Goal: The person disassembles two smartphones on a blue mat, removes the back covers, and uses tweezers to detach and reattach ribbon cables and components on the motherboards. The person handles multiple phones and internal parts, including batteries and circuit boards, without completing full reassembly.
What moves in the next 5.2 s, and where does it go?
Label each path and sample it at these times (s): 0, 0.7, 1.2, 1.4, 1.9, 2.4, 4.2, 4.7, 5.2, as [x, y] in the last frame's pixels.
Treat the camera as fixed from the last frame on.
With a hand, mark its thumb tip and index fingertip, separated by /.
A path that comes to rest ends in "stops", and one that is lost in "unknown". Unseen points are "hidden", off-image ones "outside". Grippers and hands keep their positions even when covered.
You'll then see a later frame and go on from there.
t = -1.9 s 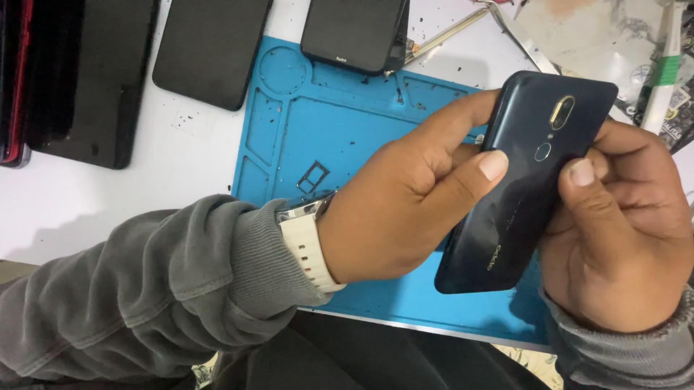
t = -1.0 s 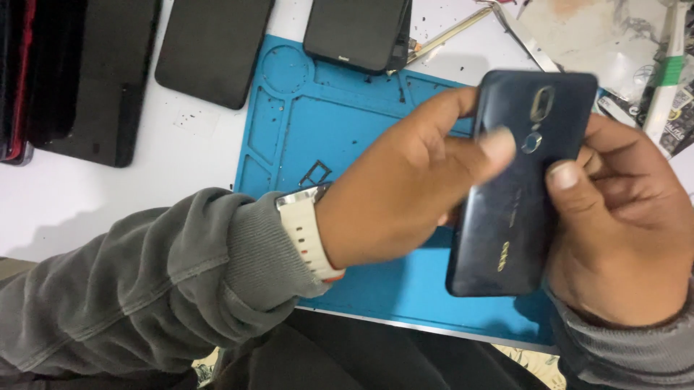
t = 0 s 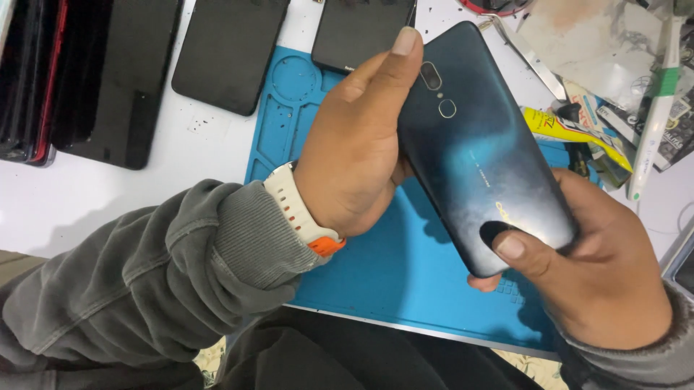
dark blue Oppo phone: [479, 149] [458, 144] [451, 167] [454, 177] [422, 65] [156, 43] hidden hidden hidden
left hand: [412, 31]/[444, 83] [468, 125]/[516, 118] [458, 148]/[520, 100] [460, 156]/[524, 118] [434, 167]/[420, 17] [206, 82]/outside [385, 26]/[375, 3] unknown
right hand: [494, 239]/[496, 203] [469, 261]/[458, 183] [500, 226]/[451, 247] [497, 221]/[457, 275] [538, 205]/[446, 208] [569, 230]/[468, 201] [629, 236]/[508, 187] [666, 247]/[528, 189] [519, 250]/[493, 201]

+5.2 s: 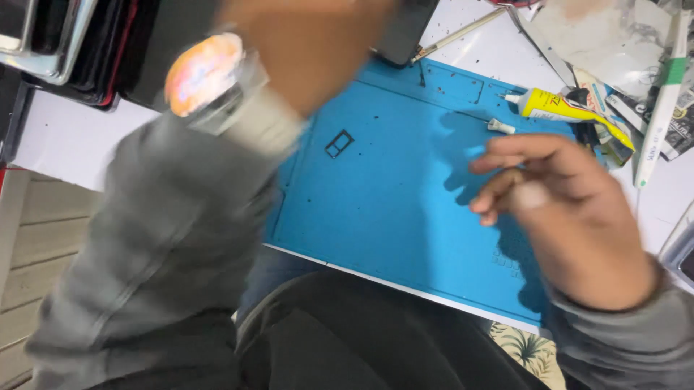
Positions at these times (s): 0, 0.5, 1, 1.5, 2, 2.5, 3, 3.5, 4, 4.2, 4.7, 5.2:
dark blue Oppo phone: hidden [195, 30] [208, 37] [332, 78] [480, 35] [501, 61] [498, 129] [486, 186] [479, 186] [476, 186] [466, 174] [450, 104]
black SIM tray: [339, 143] [339, 143] [339, 146] [422, 148] [544, 150] [599, 121] [593, 161] [551, 196] [524, 190] hidden hidden hidden
left hand: outside/[340, 39] [227, 77]/[154, 65] [230, 105]/[158, 71] [365, 138]/[322, 57] [507, 56]/[468, 75] [481, 110]/[513, 65] [466, 162]/[517, 133] [424, 229]/[513, 167] [425, 224]/[513, 170] [432, 221]/[513, 180] [439, 204]/[510, 165] [463, 86]/[481, 72]
right hand: [514, 189]/[494, 151] [379, 207]/[355, 158] [363, 171]/[343, 137] [379, 175]/[385, 180] [559, 150]/[568, 128] [607, 144]/[629, 103] [664, 133]/[634, 146] [604, 202]/[612, 185] [564, 207]/[551, 179] [551, 193]/[533, 181] [526, 184]/[512, 158] [541, 93]/[552, 52]

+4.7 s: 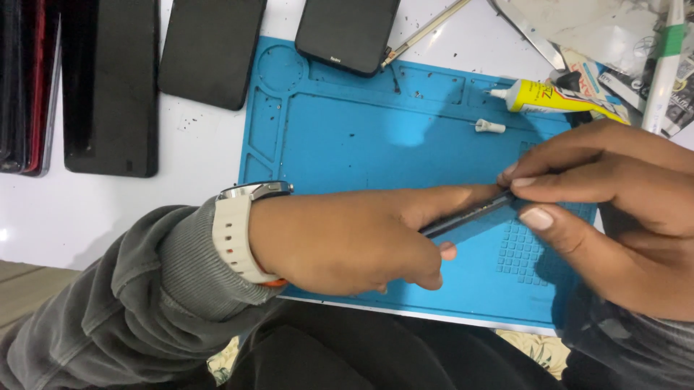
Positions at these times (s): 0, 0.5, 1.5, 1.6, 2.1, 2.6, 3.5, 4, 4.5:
dark blue Oppo phone: [468, 214] [438, 132] [438, 165] [442, 170] [443, 149] [439, 152] [437, 153] [436, 155] [431, 152]
metal tweezers: [531, 37] [531, 37] hidden hidden [527, 166] [506, 169] [502, 167] [499, 165] [495, 164]
left hand: [445, 269]/[514, 190] [453, 120]/[466, 85] [483, 122]/[467, 132] [488, 124]/[433, 145] [483, 98]/[483, 117] [481, 103]/[492, 108] [485, 110]/[491, 102] [483, 113]/[491, 92] [481, 112]/[488, 92]
right hand: [535, 213]/[516, 184] [536, 97]/[541, 44] [516, 63]/[518, 65] [533, 69]/[530, 66] [542, 191]/[552, 118] [533, 185]/[520, 148] [530, 179]/[510, 148] [531, 183]/[506, 145] [533, 180]/[502, 143]

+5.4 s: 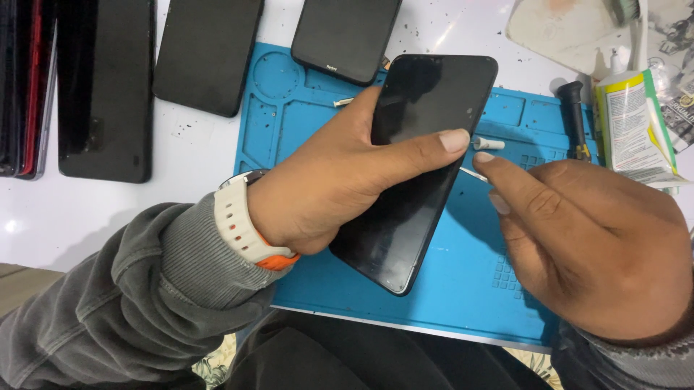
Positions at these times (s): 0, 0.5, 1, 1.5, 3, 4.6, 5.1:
dark blue Oppo phone: [414, 170] [413, 171] [413, 171] [413, 171] [351, 125] [97, 89] [97, 89]
metal tweezers: [483, 179] [482, 178] [482, 178] [483, 178] [508, 167] [443, 149] [436, 154]
gold stylus pen: [344, 103] [344, 103] [344, 103] [344, 103] [344, 103] [404, 105] [420, 150]
left hand: [461, 136]/[466, 110] [459, 136]/[469, 108] [459, 137]/[471, 109] [460, 135]/[470, 108] [393, 51]/[380, 60] unknown
right hand: [511, 201]/[486, 160] [511, 200]/[484, 160] [509, 202]/[484, 161] [510, 198]/[485, 159] [518, 185]/[511, 138] [442, 146]/[425, 101] [445, 133]/[425, 116]

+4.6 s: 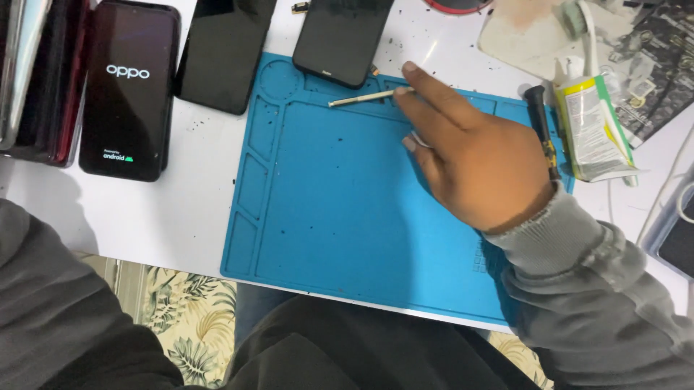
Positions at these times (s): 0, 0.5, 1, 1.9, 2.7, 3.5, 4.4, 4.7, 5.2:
metal tweezers: [420, 141] [415, 146] hidden hidden hidden [607, 241] [582, 224] [541, 214] [530, 187]
gold stylus pen: [380, 96] [395, 136] [441, 131] [555, 117] [523, 81] [482, 108] [474, 113] [445, 129] [449, 149]
gold smartphone: hidden hidden [391, 24] [391, 52] [372, 40] [342, 29] [336, 29] [350, 47] [374, 74]
right hand: [420, 139]/[403, 99] [423, 128]/[404, 113] [505, 107]/[504, 73] [546, 167]/[570, 120] [550, 138]/[588, 167] [515, 162]/[543, 177] [506, 159]/[530, 172] [469, 189]/[485, 140] [460, 182]/[481, 127]

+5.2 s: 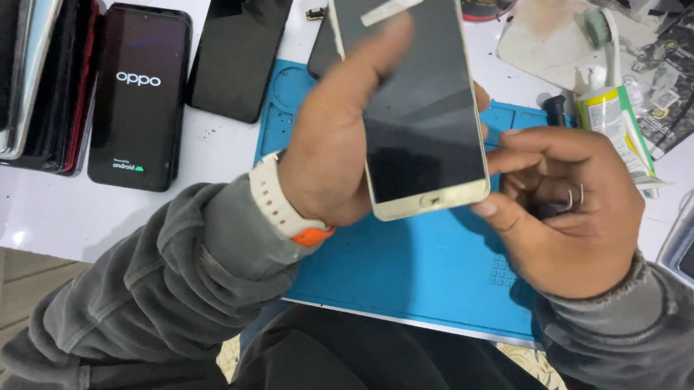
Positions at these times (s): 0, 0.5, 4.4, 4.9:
metal tweezers: [566, 206] [584, 222] [668, 176] [664, 178]
gold stylus pen: [497, 174] [500, 189] hidden hidden
left hand: [393, 31]/[466, 66] [403, 47]/[473, 86] unknown
right hand: [489, 198]/[513, 143] [499, 203]/[519, 155] [612, 165]/[596, 97] [609, 165]/[594, 97]

